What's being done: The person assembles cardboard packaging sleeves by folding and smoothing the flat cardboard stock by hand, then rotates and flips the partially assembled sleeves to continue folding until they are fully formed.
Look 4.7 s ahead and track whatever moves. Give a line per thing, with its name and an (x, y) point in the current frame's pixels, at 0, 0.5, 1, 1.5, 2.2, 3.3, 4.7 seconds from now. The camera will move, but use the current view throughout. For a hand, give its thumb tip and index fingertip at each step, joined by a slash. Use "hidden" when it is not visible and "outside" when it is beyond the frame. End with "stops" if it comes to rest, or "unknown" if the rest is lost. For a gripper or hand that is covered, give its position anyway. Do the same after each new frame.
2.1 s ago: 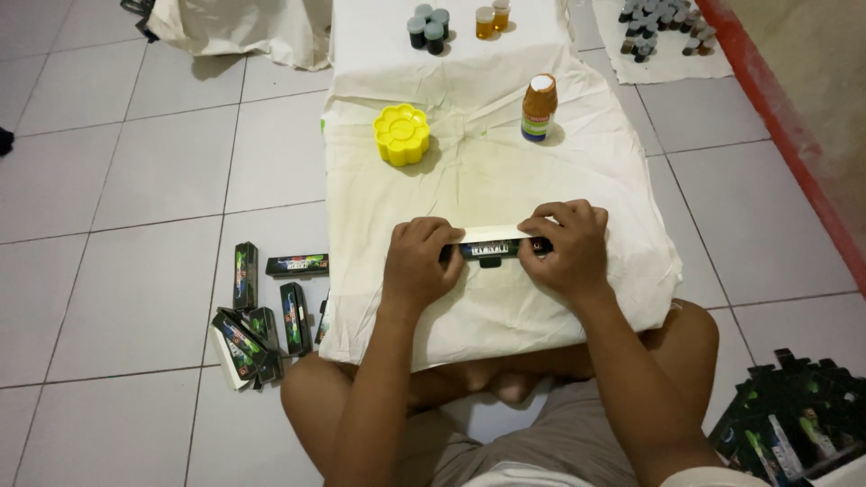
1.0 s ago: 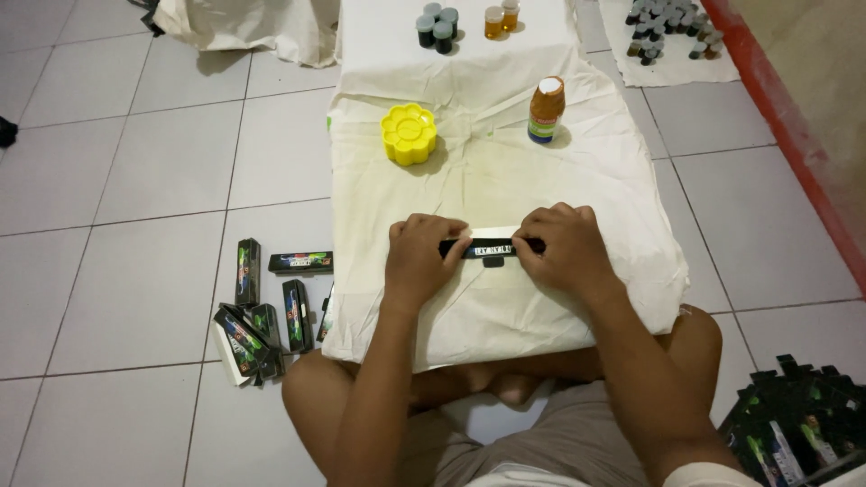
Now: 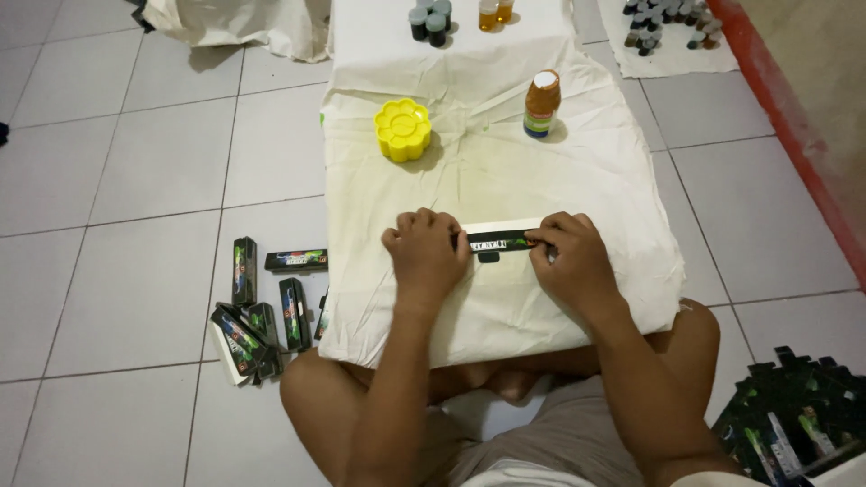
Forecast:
left hand: (464, 235)/(454, 233) (473, 258)/(455, 230) (462, 245)/(459, 238) (458, 235)/(450, 232) (433, 220)/(448, 206) (455, 228)/(442, 204) (461, 232)/(449, 202)
right hand: (542, 245)/(526, 242) (545, 243)/(527, 241) (511, 236)/(530, 244) (515, 229)/(517, 229) (534, 209)/(518, 199) (532, 223)/(536, 193) (527, 232)/(519, 205)

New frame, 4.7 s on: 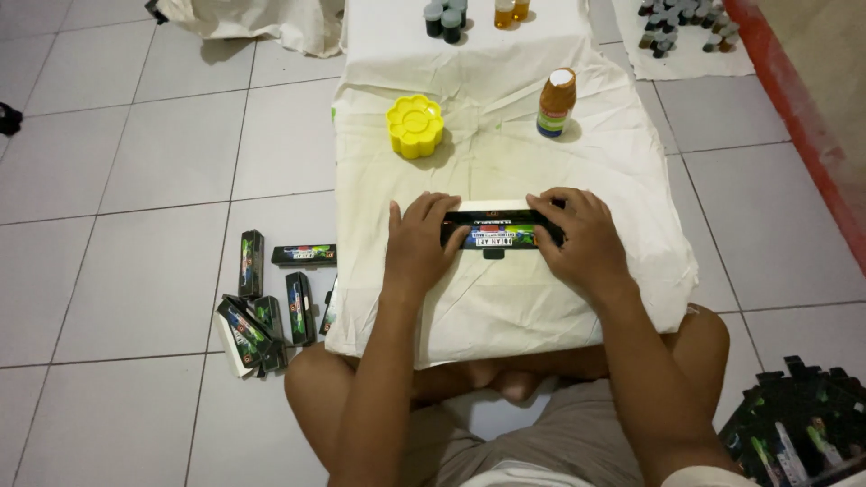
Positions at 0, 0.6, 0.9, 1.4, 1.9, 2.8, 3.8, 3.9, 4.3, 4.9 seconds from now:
left hand: (469, 230)/(457, 199) (460, 240)/(457, 224) (458, 242)/(456, 225) (455, 240)/(474, 221) (464, 234)/(465, 231) (462, 229)/(456, 228) (470, 235)/(459, 213) (473, 235)/(469, 213) (457, 216)/(456, 209) (440, 238)/(421, 208)
right hand: (536, 231)/(528, 204) (534, 236)/(527, 226) (534, 238)/(526, 226) (544, 235)/(522, 219) (525, 231)/(522, 232) (551, 245)/(530, 229) (542, 237)/(531, 232) (541, 234)/(533, 233) (547, 211)/(617, 158) (541, 228)/(557, 186)

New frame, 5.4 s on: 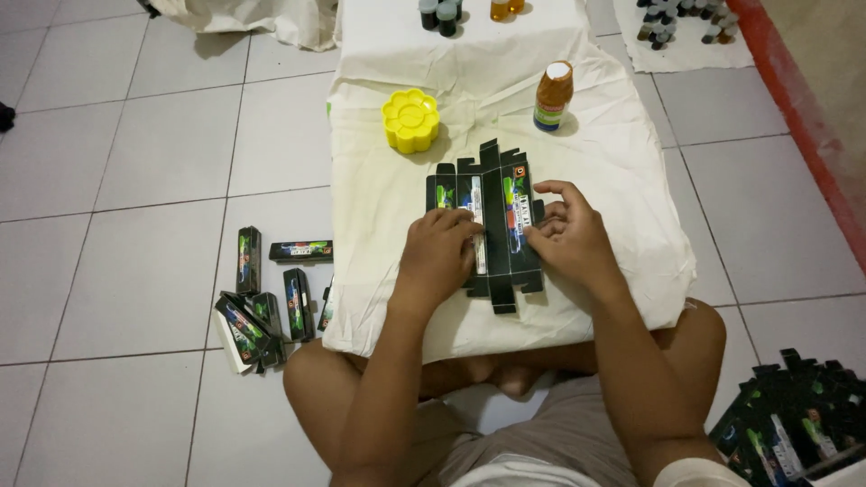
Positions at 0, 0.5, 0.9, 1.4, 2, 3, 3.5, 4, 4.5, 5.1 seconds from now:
left hand: (467, 245)/(483, 231) (444, 211)/(441, 179) (475, 229)/(478, 208) (474, 227)/(479, 205) (475, 231)/(477, 203) (483, 231)/(471, 221) (489, 232)/(496, 203) (495, 239)/(522, 211) (492, 237)/(517, 206) (448, 228)/(401, 213)
right hand: (529, 236)/(535, 191) (491, 241)/(486, 235) (497, 199)/(498, 199) (497, 181)/(503, 187) (502, 276)/(499, 269) (530, 210)/(537, 174) (547, 213)/(530, 216) (545, 200)/(544, 195) (535, 209)/(518, 197) (517, 220)/(511, 209)

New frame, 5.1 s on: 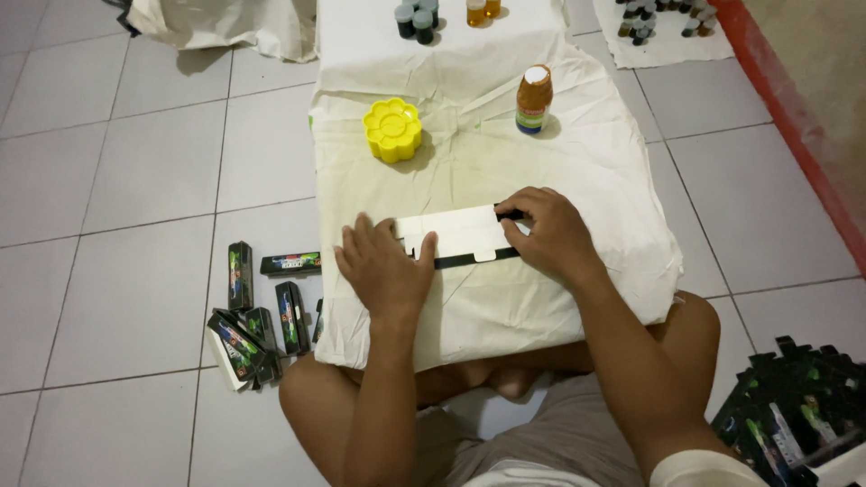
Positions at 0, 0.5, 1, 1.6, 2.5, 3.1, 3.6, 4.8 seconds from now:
left hand: (438, 237)/(390, 223) (466, 244)/(455, 226) (438, 238)/(427, 212) (450, 260)/(431, 238) (445, 261)/(438, 231) (435, 210)/(431, 207) (451, 217)/(437, 213) (521, 233)/(517, 197)
right hand: (506, 227)/(499, 216) (506, 225)/(496, 217) (475, 238)/(449, 224) (476, 239)/(452, 222) (521, 242)/(516, 232) (523, 206)/(518, 195) (520, 210)/(513, 200) (529, 223)/(524, 198)

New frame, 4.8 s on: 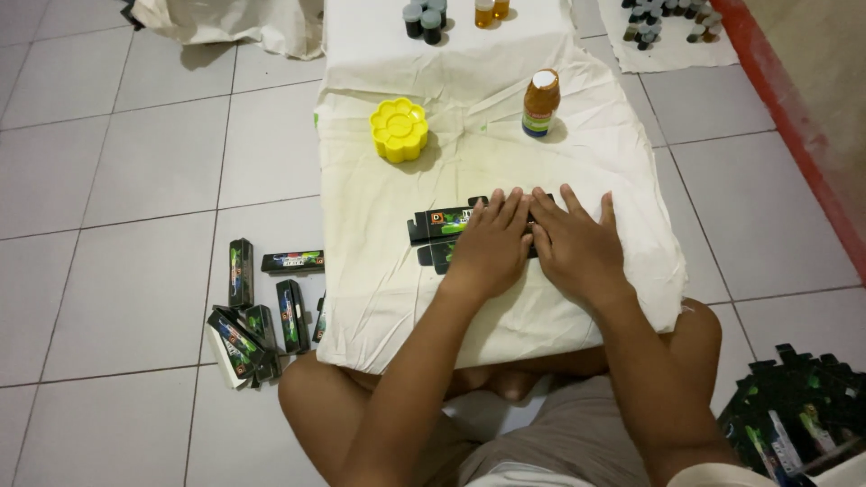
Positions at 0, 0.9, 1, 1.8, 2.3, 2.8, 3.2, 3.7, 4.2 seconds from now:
left hand: (529, 236)/(525, 200) (450, 235)/(442, 206) (446, 242)/(445, 229) (444, 239)/(459, 221) (422, 227)/(419, 225) (431, 229)/(440, 220) (431, 228)/(436, 222) (524, 246)/(514, 206) (455, 239)/(444, 209)
right hand: (538, 226)/(532, 201) (522, 218)/(526, 195) (528, 227)/(530, 212) (525, 225)/(531, 213) (538, 214)/(545, 211) (455, 253)/(447, 217) (518, 231)/(527, 196) (526, 225)/(527, 196) (526, 230)/(515, 209)

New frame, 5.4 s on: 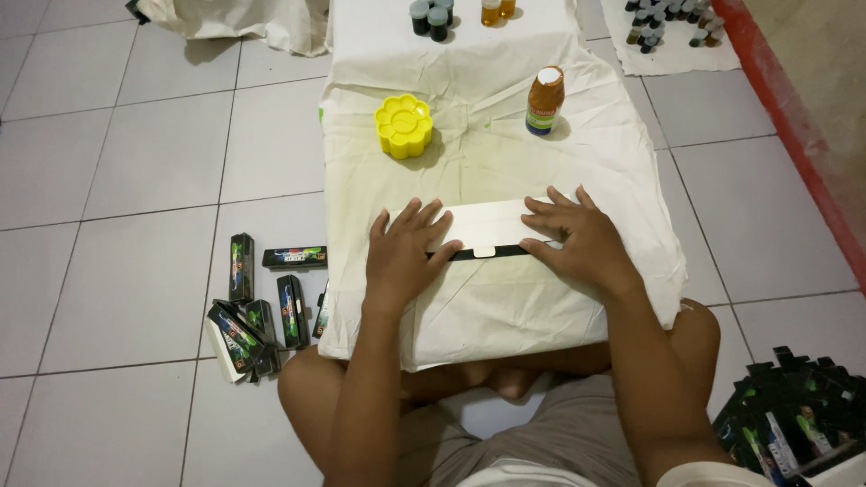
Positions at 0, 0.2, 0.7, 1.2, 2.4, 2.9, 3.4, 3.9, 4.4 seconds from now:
left hand: (462, 244)/(449, 217) (464, 251)/(449, 218) (466, 250)/(452, 216) (442, 217)/(439, 209) (431, 231)/(437, 218) (531, 240)/(519, 207) (448, 225)/(434, 208) (449, 217)/(440, 196) (440, 223)/(458, 215)
right hand: (522, 244)/(521, 219) (520, 246)/(523, 226) (523, 243)/(529, 231) (531, 209)/(519, 203) (545, 220)/(527, 213) (547, 221)/(527, 214) (536, 220)/(525, 214) (521, 211)/(519, 198) (502, 214)/(479, 193)

